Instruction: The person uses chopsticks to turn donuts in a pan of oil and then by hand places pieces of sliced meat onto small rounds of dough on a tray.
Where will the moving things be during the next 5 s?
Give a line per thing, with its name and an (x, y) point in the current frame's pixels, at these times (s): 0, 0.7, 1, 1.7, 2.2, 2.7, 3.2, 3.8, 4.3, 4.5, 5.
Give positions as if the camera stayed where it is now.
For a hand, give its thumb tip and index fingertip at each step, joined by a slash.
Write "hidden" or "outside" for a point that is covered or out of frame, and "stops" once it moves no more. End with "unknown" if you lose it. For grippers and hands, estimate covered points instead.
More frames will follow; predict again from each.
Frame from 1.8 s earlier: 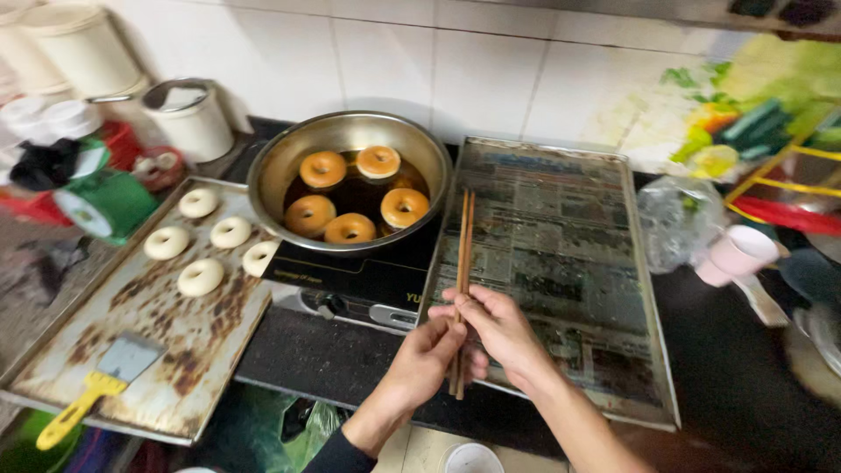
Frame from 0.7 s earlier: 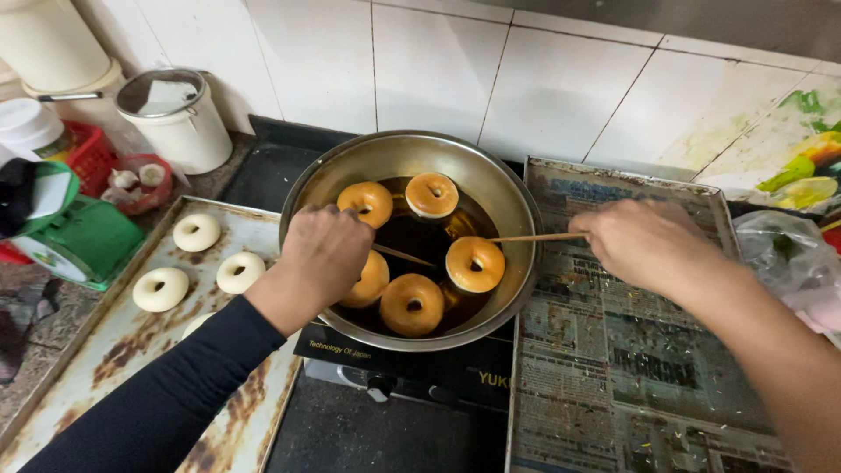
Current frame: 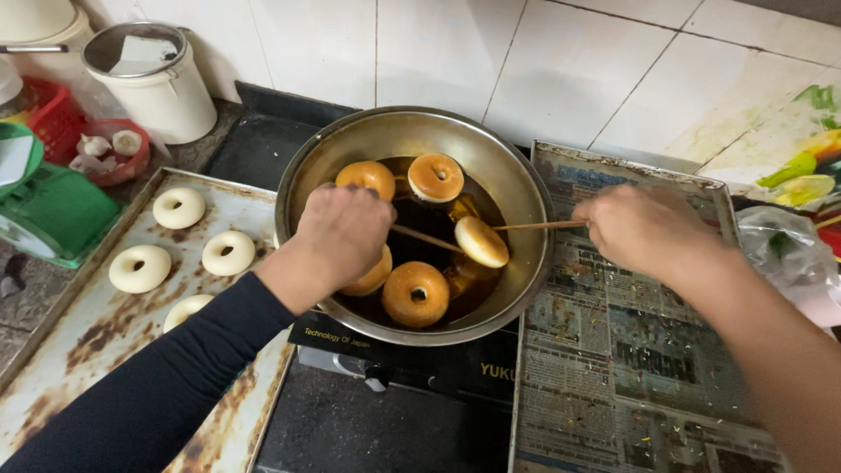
wooden chopstick: (413, 234) (406, 228) (409, 227) (415, 239) (489, 401) outside outside outside hidden hidden hidden
wooden chopstick: (549, 225) (555, 229) (573, 229) (613, 272) (687, 397) outside outside outside hidden hidden hidden
golden fried donut: (481, 242) (479, 236) (484, 239) (497, 286) (497, 286) (497, 286) (497, 286) (497, 286) hidden hidden hidden
left hand: (366, 230)/(370, 233) (361, 219)/(366, 220) (354, 216)/(359, 217) (332, 266)/(344, 246) (374, 404)/(396, 341) outside outside outside outside outside outside
right hand: (597, 219)/(577, 220) (610, 224)/(589, 221) (617, 224)/(594, 217) (652, 285)/(637, 269) (682, 403)/(671, 349) outside outside outside outside outside outside

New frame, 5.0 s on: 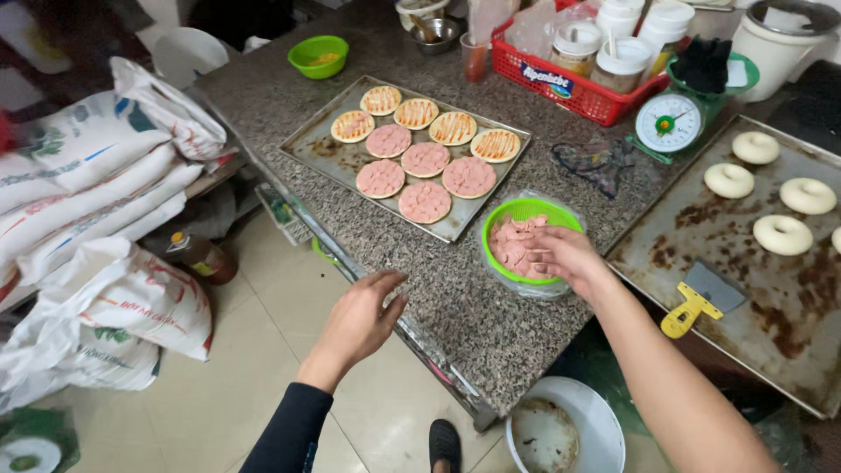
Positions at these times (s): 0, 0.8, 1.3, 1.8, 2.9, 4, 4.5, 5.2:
handful of pink meat slices: hidden hidden (525, 237) (522, 224) (344, 128) (358, 137) (360, 133) (355, 120)
left hand: (403, 299)/(402, 277) (484, 231)/(501, 228) (477, 221)/(499, 217) (462, 186)/(474, 184) (332, 116)/(335, 122) (336, 122)/(336, 124) (338, 124)/(332, 125) (336, 95)/(340, 91)
right hand: (539, 239)/(532, 234) (520, 262)/(530, 242) (509, 240)/(523, 245) (528, 215)/(532, 210) (342, 125)/(343, 128) (359, 131)/(362, 135) (361, 127)/(364, 132) (356, 114)/(357, 118)

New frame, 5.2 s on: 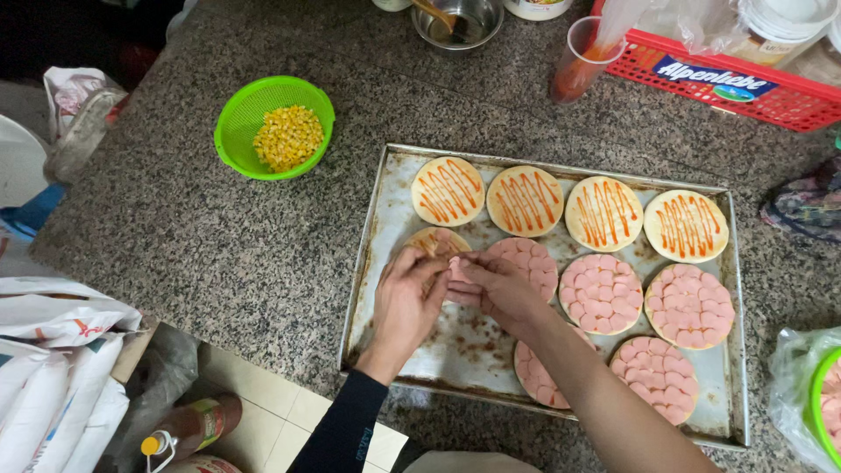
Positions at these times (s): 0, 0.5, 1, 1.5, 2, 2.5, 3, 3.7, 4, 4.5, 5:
handful of pink meat slices: (460, 269) (456, 252) (480, 247) (472, 248) (464, 249) (460, 254) (466, 249) (459, 251) (454, 262) stops
left hand: (446, 274)/(444, 258) (420, 247)/(420, 242) (428, 227)/(425, 226) (424, 228)/(419, 230) (440, 232)/(439, 226) (442, 247)/(446, 234) (410, 237)/(406, 240) (412, 233)/(404, 241) (439, 259)/(442, 240) (392, 243)/(384, 254) (402, 249)/(393, 257)
right hand: (463, 263)/(454, 259) (457, 243)/(446, 243) (483, 239)/(472, 239) (478, 241)/(469, 246) (479, 243)/(465, 244) (464, 247)/(451, 244) (479, 243)/(466, 243) (472, 245)/(459, 245) (458, 251)/(446, 255) (468, 250)/(458, 257) (465, 254)/(457, 252)

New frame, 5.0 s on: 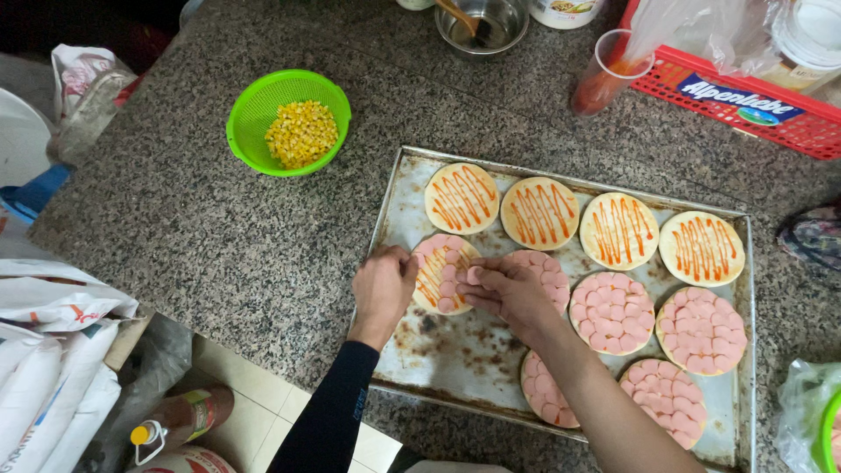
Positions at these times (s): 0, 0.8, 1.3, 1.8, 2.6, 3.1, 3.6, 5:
handful of pink meat slices: (476, 276) (472, 286) (467, 283) (475, 279) (468, 280) (452, 301) (469, 294) (460, 299)
left hand: (417, 258)/(407, 266) (450, 287)/(462, 266) (448, 296)/(449, 284) (418, 272)/(410, 284) (414, 273)/(405, 282) (440, 300)/(441, 284) (418, 290)/(413, 287) (445, 306)/(448, 295)
right hand: (481, 268)/(472, 265) (478, 267)/(463, 274) (468, 274)/(459, 272) (475, 275)/(469, 269) (472, 277)/(465, 275) (449, 299)/(444, 297) (475, 290)/(462, 281) (461, 293)/(451, 291)

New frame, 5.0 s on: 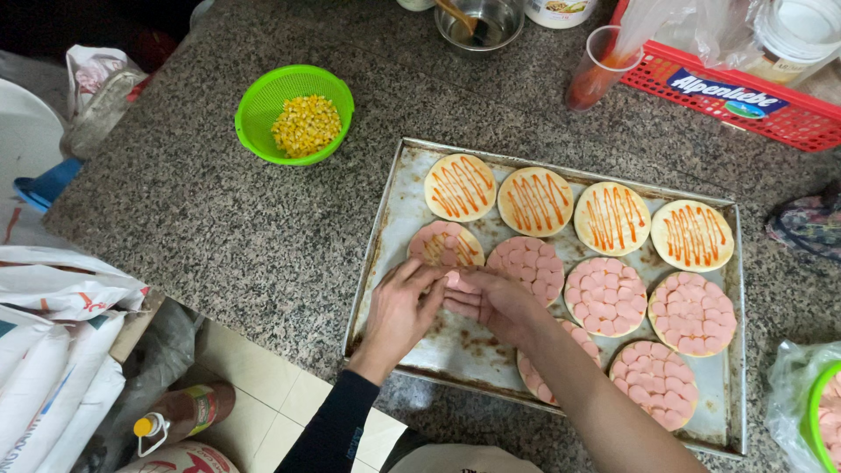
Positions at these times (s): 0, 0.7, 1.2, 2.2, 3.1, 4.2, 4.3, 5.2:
handful of pink meat slices: (456, 280) (469, 274) (465, 274) (478, 262) (461, 261) hidden hidden hidden
left hand: (441, 282)/(444, 272) (426, 283)/(420, 284) (428, 277)/(418, 283) (436, 236)/(430, 236) (454, 257)/(448, 250) (434, 248)/(427, 253) (434, 248)/(425, 249) (532, 263)/(520, 265)
right hand: (457, 273)/(448, 273) (476, 270)/(468, 269) (480, 269)/(466, 268) (484, 256)/(477, 260) (472, 255)/(463, 251) (485, 254)/(473, 260) (484, 254)/(473, 260) (614, 274)/(594, 273)

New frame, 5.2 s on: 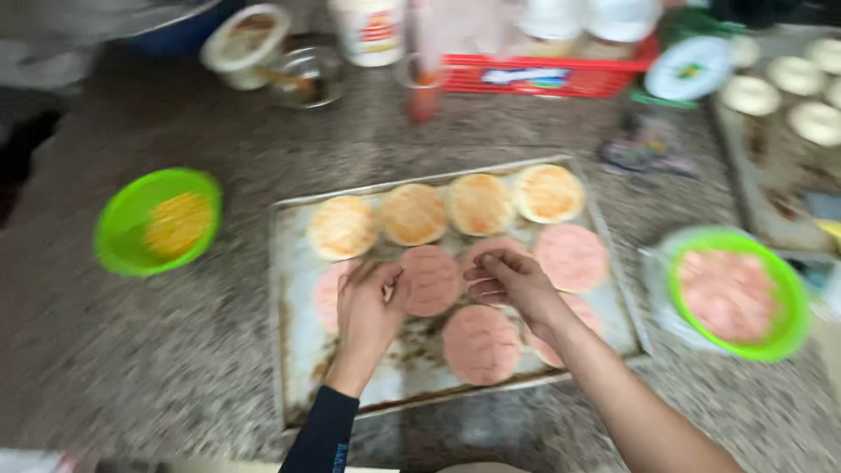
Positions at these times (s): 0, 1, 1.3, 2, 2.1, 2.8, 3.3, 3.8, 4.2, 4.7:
handful of pink meat slices: hidden hidden hidden (758, 293) (752, 297) (753, 310) (596, 321) (435, 310) (393, 303) (386, 303)
left hand: (408, 276)/(400, 281) (763, 379)/(777, 357) (758, 361)/(767, 343) (756, 339)/(755, 325) (755, 335)/(752, 322) (768, 318)/(761, 301) (604, 323)/(607, 313) (418, 312)/(409, 313) (304, 303)/(296, 316) (333, 309)/(328, 316)
right hand: (489, 259)/(476, 264) (752, 281)/(752, 268) (735, 308)/(742, 271) (762, 291)/(750, 269) (756, 292)/(736, 280) (765, 282)/(733, 283) (593, 291)/(569, 299) (437, 288)/(424, 301) (394, 285)/(384, 290) (384, 291)/(378, 289)

